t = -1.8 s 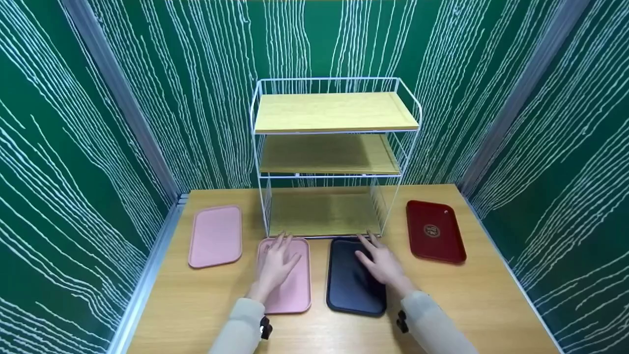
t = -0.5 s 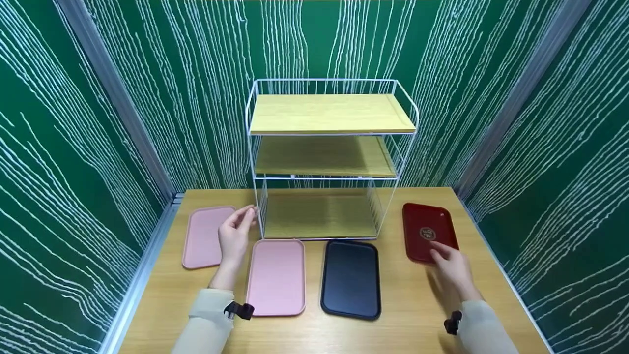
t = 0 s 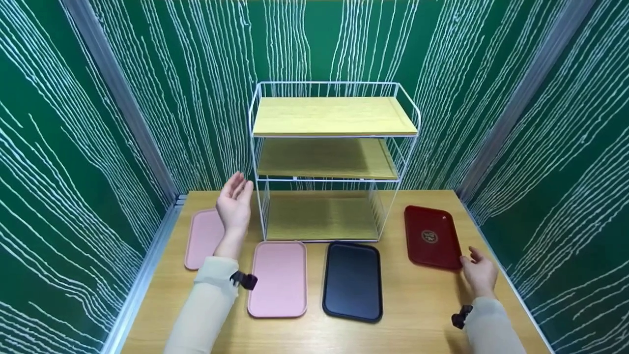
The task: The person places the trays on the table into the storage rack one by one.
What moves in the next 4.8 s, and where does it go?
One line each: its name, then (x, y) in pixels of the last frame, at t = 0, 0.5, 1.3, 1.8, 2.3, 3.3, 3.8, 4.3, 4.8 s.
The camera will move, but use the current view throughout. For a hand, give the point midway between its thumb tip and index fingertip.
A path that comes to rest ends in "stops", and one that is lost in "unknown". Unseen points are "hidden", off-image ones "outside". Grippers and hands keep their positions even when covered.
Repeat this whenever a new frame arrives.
left hand: (258, 177) (267, 149) stops
right hand: (479, 250) (475, 255) (473, 259) (470, 264) (469, 265) (474, 263) stops

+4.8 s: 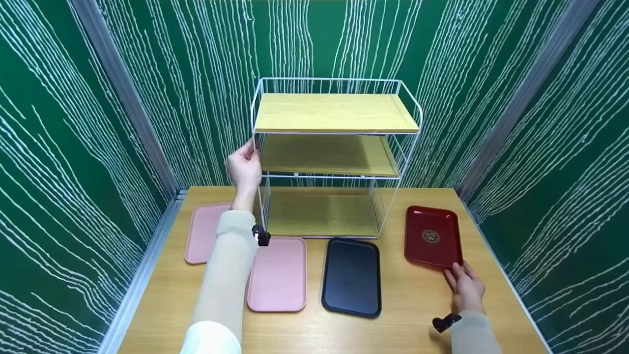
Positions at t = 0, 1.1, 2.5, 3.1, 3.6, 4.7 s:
dark red tray with gold emblem: (432, 236) (434, 235) (445, 198) (453, 178) (457, 159) (451, 133)
right hand: (471, 260) (473, 260) (485, 229) (493, 212) (496, 197) (493, 176)

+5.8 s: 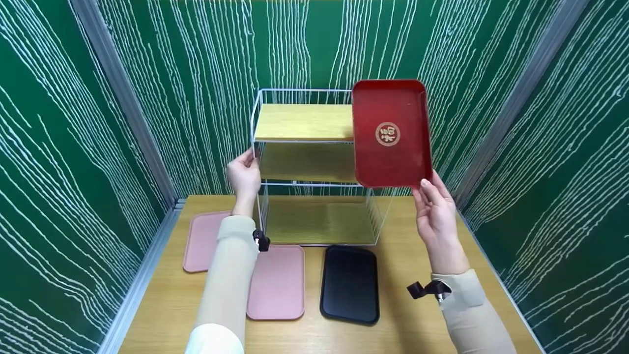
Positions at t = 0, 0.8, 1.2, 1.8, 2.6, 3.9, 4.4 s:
dark red tray with gold emblem: (391, 134) (371, 135) (372, 134) (372, 135) (369, 131) (364, 124) (363, 122)
right hand: (438, 172) (421, 163) (425, 154) (421, 152) (414, 147) (407, 140) (407, 139)

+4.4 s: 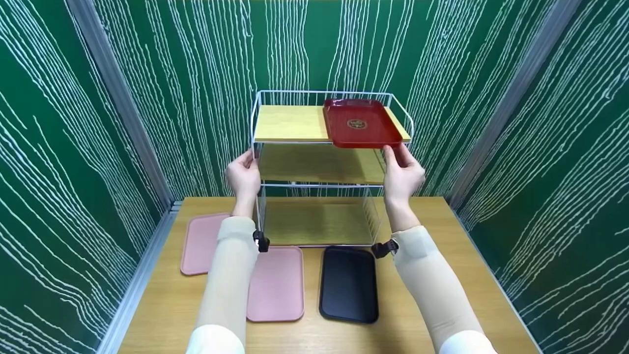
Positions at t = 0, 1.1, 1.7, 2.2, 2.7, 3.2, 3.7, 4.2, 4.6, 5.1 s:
right hand: (405, 140) (403, 156) (391, 198) (381, 236) (383, 259) (390, 276) (390, 287) (387, 294) stops

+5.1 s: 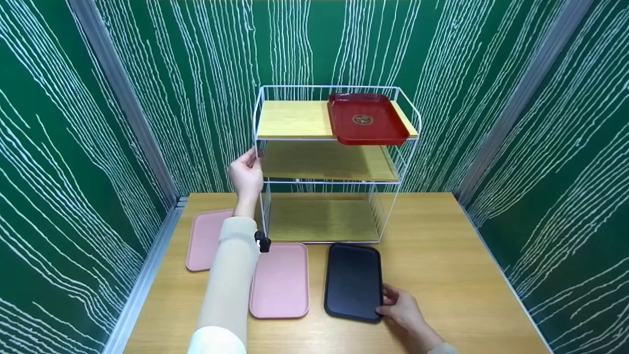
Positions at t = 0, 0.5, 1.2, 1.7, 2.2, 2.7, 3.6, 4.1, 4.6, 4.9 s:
black tray: (353, 282) (354, 282) (355, 282) (356, 282) (356, 282) (355, 278) (354, 261) (352, 254) (348, 246) (347, 239)
right hand: (394, 296) (393, 297) (396, 293) (397, 293) (398, 295) (400, 290) (397, 274) (397, 266) (394, 257) (393, 250)

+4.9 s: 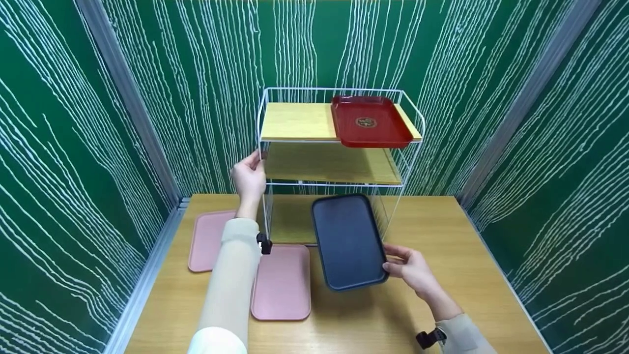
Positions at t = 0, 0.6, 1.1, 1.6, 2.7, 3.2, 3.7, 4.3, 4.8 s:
black tray: (349, 242) (348, 228) (352, 211) (361, 192) (362, 177) (361, 175) (360, 174) stops
right hand: (395, 253) (395, 239) (400, 226) (407, 210) (406, 187) (407, 185) (402, 192) (399, 195) (395, 191)

